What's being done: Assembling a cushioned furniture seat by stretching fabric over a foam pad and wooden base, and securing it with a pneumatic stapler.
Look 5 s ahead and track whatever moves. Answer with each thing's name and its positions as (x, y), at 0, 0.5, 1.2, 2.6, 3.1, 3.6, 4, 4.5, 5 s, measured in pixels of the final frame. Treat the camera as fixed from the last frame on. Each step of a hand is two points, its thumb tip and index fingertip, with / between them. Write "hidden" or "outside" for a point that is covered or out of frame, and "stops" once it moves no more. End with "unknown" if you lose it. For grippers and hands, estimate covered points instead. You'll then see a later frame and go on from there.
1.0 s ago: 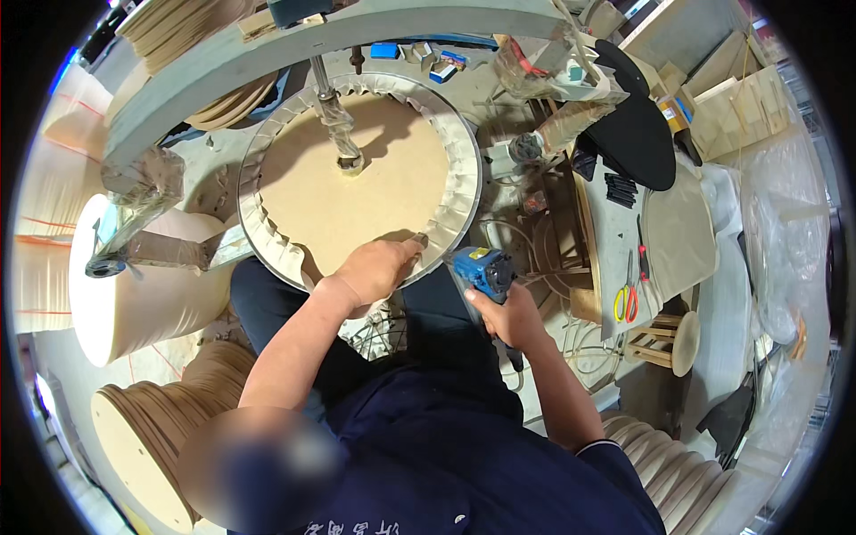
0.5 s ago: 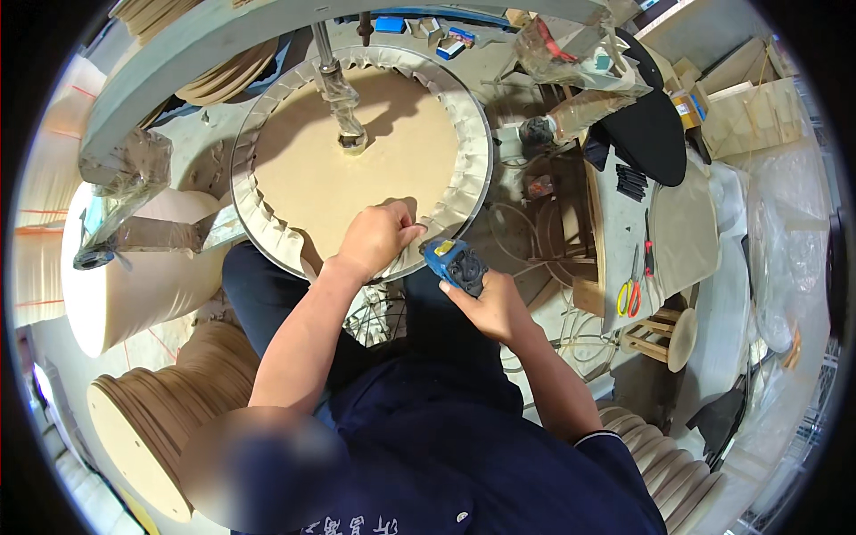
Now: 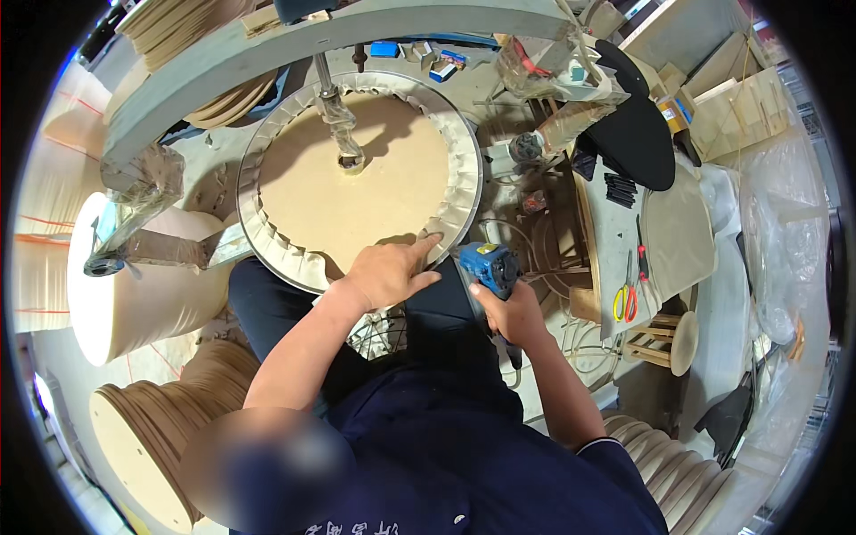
blue pneumatic stapler: (490, 272) (464, 278) (486, 273) (473, 285) (449, 275) (487, 270) (472, 278) (448, 272) (479, 274)
left hand: (433, 272)/(435, 242) (417, 246)/(405, 244) (424, 288)/(434, 258) (408, 269)/(417, 251) (417, 249)/(402, 246) (411, 267)/(428, 245) (407, 259)/(416, 253) (417, 244)/(403, 241) (403, 265)/(420, 248)
right hand: (475, 288)/(479, 295) (453, 299)/(463, 295) (473, 292)/(484, 304) (466, 304)/(480, 313) (439, 296)/(451, 284) (471, 291)/(478, 297) (459, 303)/(469, 299) (441, 295)/(450, 280) (466, 293)/(478, 306)

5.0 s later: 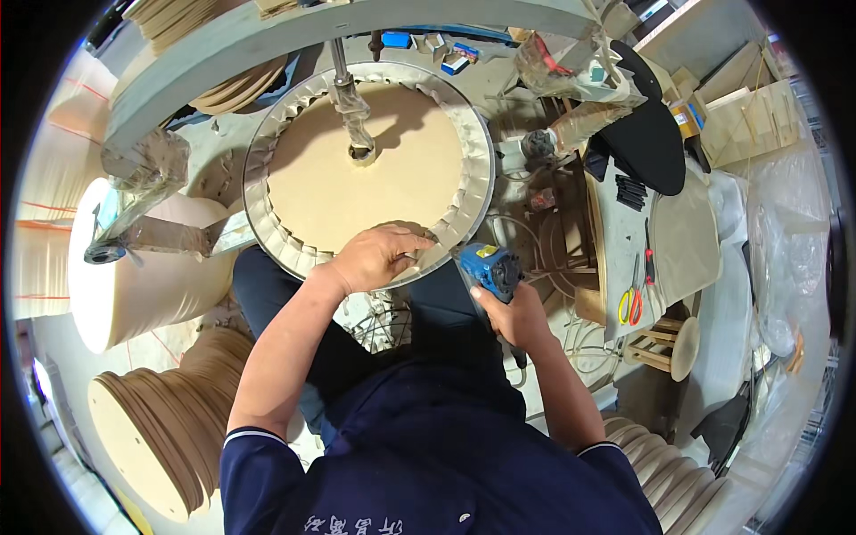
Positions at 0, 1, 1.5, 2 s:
blue pneumatic stapler: (490, 272) (452, 257) (465, 275) (441, 259)
left hand: (413, 259)/(431, 242) (416, 235)/(413, 230) (404, 248)/(412, 243) (406, 240)/(407, 234)
right hand: (476, 291)/(486, 304) (443, 280)/(457, 271) (455, 300)/(466, 289) (432, 281)/(446, 273)

